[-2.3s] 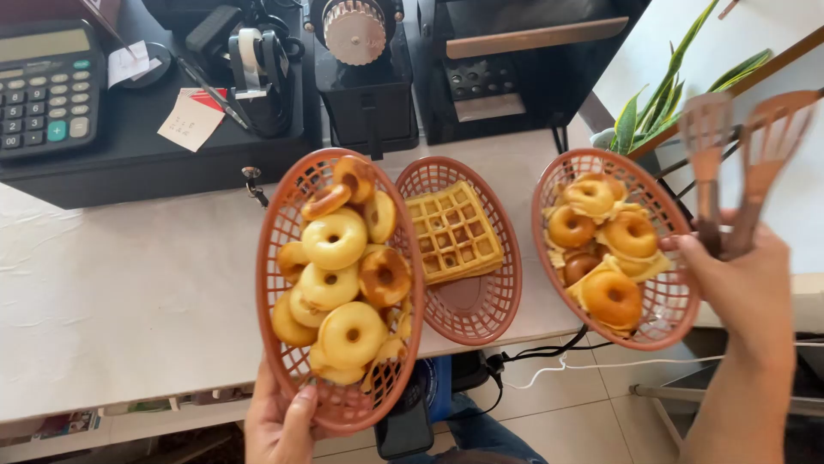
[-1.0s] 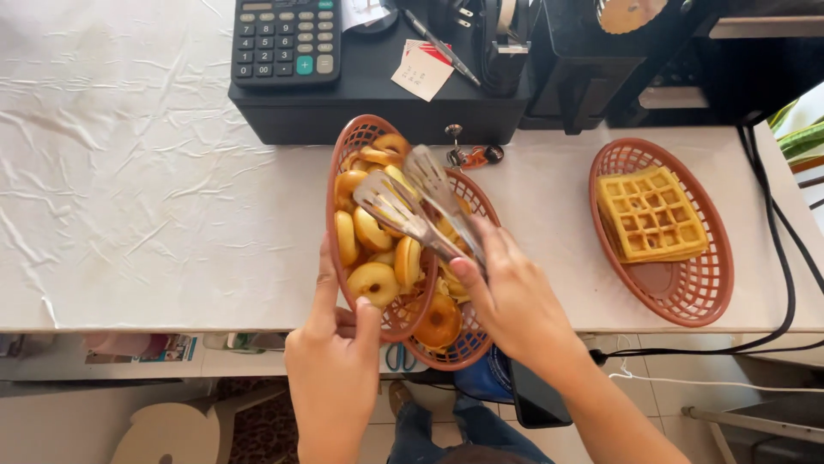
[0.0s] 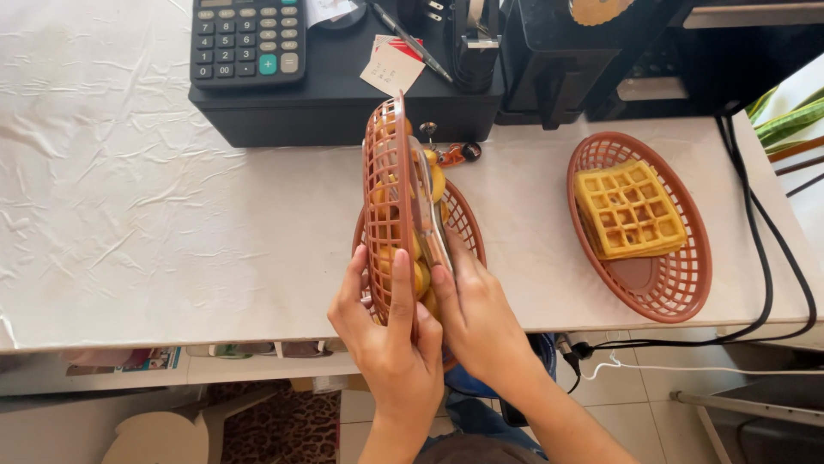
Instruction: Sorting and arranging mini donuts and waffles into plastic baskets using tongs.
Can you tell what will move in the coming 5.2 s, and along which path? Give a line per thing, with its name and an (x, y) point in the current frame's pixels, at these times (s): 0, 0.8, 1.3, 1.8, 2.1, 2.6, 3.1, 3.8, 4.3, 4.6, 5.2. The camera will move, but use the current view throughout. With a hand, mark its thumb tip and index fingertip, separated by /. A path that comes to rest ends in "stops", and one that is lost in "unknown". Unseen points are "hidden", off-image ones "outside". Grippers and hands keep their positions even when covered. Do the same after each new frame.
brown oval plastic basket: (390, 219) (365, 231) (388, 238) (383, 246) (391, 251) (386, 245) (428, 236) (395, 231) (448, 246) (462, 247) (381, 227)
brown oval plastic basket: (425, 268) (425, 268) (425, 268) (425, 268) (425, 268) (425, 268) (446, 279) (445, 274) (439, 266) (446, 263) (455, 268)
metal slotted tongs: (431, 226) (416, 238) (452, 268) (468, 277) (484, 249) (504, 248) (526, 225) (516, 223) (534, 211) (550, 218) (535, 212)
left hand: (420, 306)/(409, 253) (427, 312)/(399, 272) (450, 317)/(441, 280) (428, 327)/(428, 299) (438, 336)/(432, 316) (411, 334)/(406, 315) (441, 319)/(438, 306) (407, 326)/(380, 271) (499, 332)/(502, 302) (500, 339)/(502, 309) (436, 332)/(400, 322)
right hand: (437, 268)/(440, 229) (431, 277)/(437, 245) (459, 287)/(457, 254) (472, 301)/(489, 249) (495, 293)/(506, 240) (487, 302)/(497, 253) (504, 281)/(516, 240) (503, 275)/(512, 231) (507, 263)/(521, 228) (507, 271)/(526, 227) (514, 265)/(525, 229)

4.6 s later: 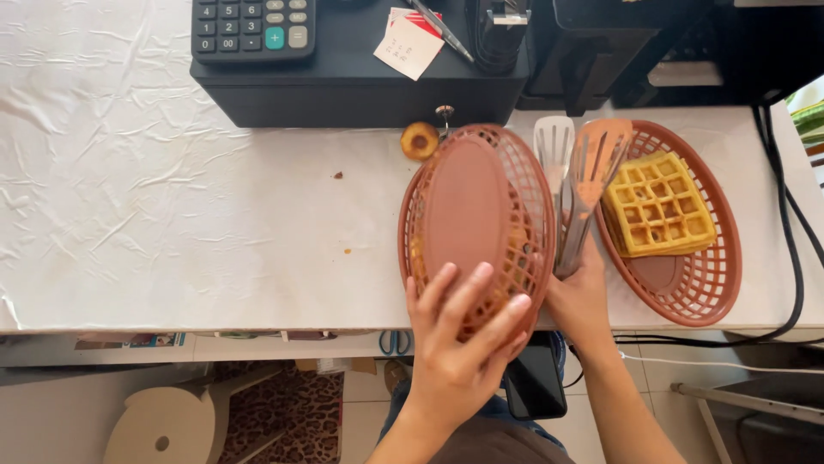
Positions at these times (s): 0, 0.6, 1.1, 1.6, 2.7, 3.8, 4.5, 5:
brown oval plastic basket: (479, 232) (394, 210) (339, 240) (326, 227) (344, 245) (339, 237) (357, 239) (348, 246)
metal slotted tongs: (577, 204) (561, 197) (607, 191) (612, 176) (539, 251) (520, 234) (521, 290) (539, 391)
pale yellow mini donut: hidden (437, 250) (437, 250) (437, 250) (437, 250) (418, 219) (335, 289) (335, 289)
left hand: (521, 332)/(526, 302) (456, 326)/(419, 315) (310, 330)/(287, 309) (408, 151)/(387, 149) (287, 290)/(267, 251) (285, 289)/(262, 238) (299, 282)/(290, 237) (302, 303)/(285, 254)
right hand: (528, 260)/(549, 213) (535, 253)/(548, 215) (557, 237)/(586, 197) (559, 217)/(576, 203) (542, 303)/(555, 232) (559, 261)/(550, 212) (541, 342)/(552, 275) (555, 439)/(577, 375)

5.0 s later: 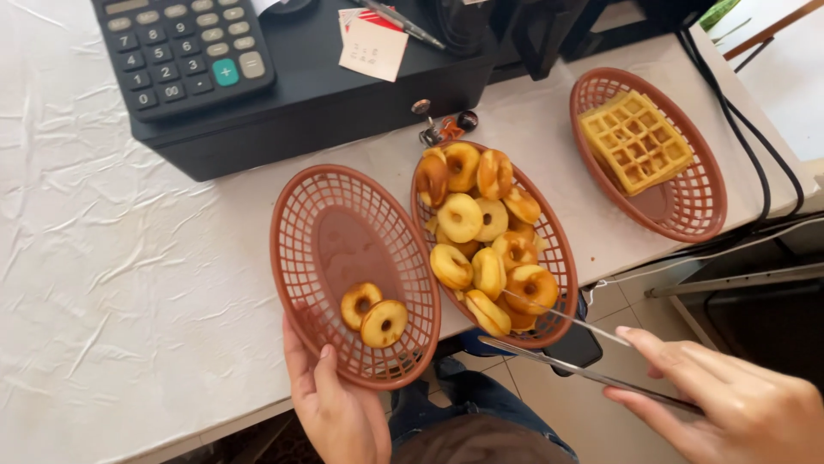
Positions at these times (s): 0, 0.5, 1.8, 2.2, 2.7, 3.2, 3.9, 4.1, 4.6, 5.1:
metal slotted tongs: (595, 354) (592, 331) (608, 286) (488, 311) (667, 310) (663, 288) (624, 247) (605, 284) (586, 282) (475, 315)
golden yellow mini donut: (487, 312) (483, 297) (372, 344) stops
pale yellow mini donut: (488, 272) (488, 272) (496, 256) (389, 299) (393, 285) stops
mini donut with one browned side: (530, 289) (530, 289) (530, 289) (530, 289) (530, 289) (553, 264) (425, 334) stops
golden brown mini donut: (514, 250) (514, 250) (514, 250) (514, 250) (514, 250) (514, 250) (514, 250) (514, 250) (522, 235) (379, 296)
right hand: (624, 393)/(627, 328) (635, 367)/(627, 317) (642, 316)/(641, 280) (517, 339)/(518, 281) (706, 341)/(693, 312) (698, 320)/(686, 291) (659, 285)/(662, 235) (631, 323)/(633, 269) (616, 312)/(627, 279) (515, 339)/(513, 290)

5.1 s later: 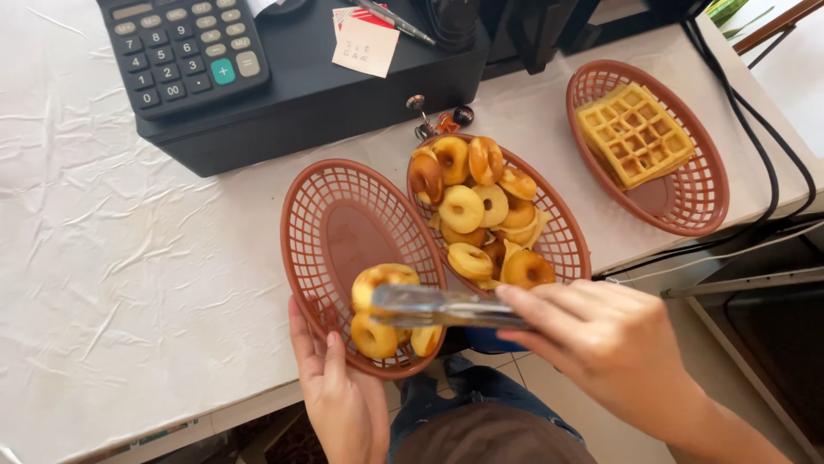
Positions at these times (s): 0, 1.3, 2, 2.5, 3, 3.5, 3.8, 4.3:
brown oval plastic basket: (363, 268) (353, 262) (355, 288) (364, 294) (354, 302) stops
metal slotted tongs: (470, 309) (598, 268) (491, 209) (454, 235) (444, 238) (437, 228) (427, 239) (424, 275)
golden brown mini donut: (376, 290) (349, 332) stops
browned mini donut with ragged batter edge: (527, 271) (521, 285) (408, 227) (383, 261) (374, 267) (377, 270) (377, 276) (372, 289)
left hand: (340, 337)/(299, 291) (328, 332)/(285, 291) (312, 351)/(281, 297) (308, 348)/(288, 292) (342, 259)/(340, 245) (359, 256)/(352, 246) (360, 252)/(352, 245) (354, 264)/(347, 261)
right hand: (509, 334)/(507, 285) (636, 273)/(635, 285) (537, 214)/(528, 217) (480, 243)/(489, 223) (473, 250)/(482, 223) (472, 222)/(476, 199) (472, 218)/(451, 209) (453, 269)/(427, 240)

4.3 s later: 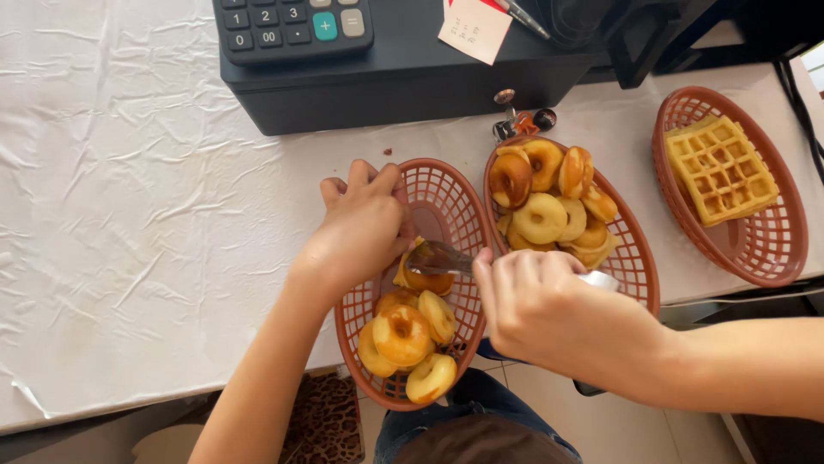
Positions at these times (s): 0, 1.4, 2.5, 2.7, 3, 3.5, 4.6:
metal slotted tongs: (496, 268) (476, 239) (497, 235) (494, 235) (483, 246) (487, 248) (493, 233)
left hand: (404, 241)/(396, 236) (397, 246)/(392, 237) (401, 247)/(392, 244) (408, 244)/(396, 244) (404, 246)/(396, 236) (413, 243)/(397, 237) (390, 251)/(404, 242)
right hand: (529, 267)/(507, 233) (535, 220)/(490, 210) (546, 240)/(524, 207) (528, 242)/(524, 212) (552, 237)/(502, 214) (534, 253)/(516, 223) (532, 241)/(524, 206)

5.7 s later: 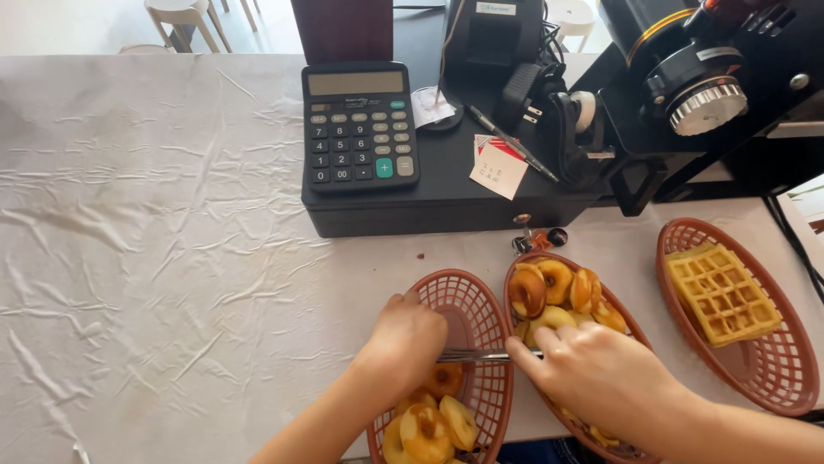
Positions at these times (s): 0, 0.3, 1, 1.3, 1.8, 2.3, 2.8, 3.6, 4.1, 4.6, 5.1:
metal slotted tongs: (507, 356) (508, 336) (491, 342) (491, 349) (493, 346) (491, 350) (502, 336) (481, 346) (490, 348) (498, 339) (506, 362)
left hand: (420, 344)/(420, 342) (413, 341)/(412, 340) (425, 343)/(426, 341) (419, 345)/(422, 345) (418, 339)/(419, 342) (429, 334)/(428, 335) (418, 332)/(419, 334) (449, 325)/(442, 325) (403, 359)/(410, 345) (419, 351)/(433, 344) (414, 357)/(425, 353)
right hand: (559, 359)/(526, 331) (569, 334)/(527, 308) (545, 335)/(502, 319) (548, 348)/(513, 327) (552, 343)/(515, 320) (546, 348)/(508, 324) (547, 342)/(522, 308) (535, 331)/(530, 327) (549, 342)/(507, 312) (562, 326)/(516, 309) (541, 364)/(505, 330)

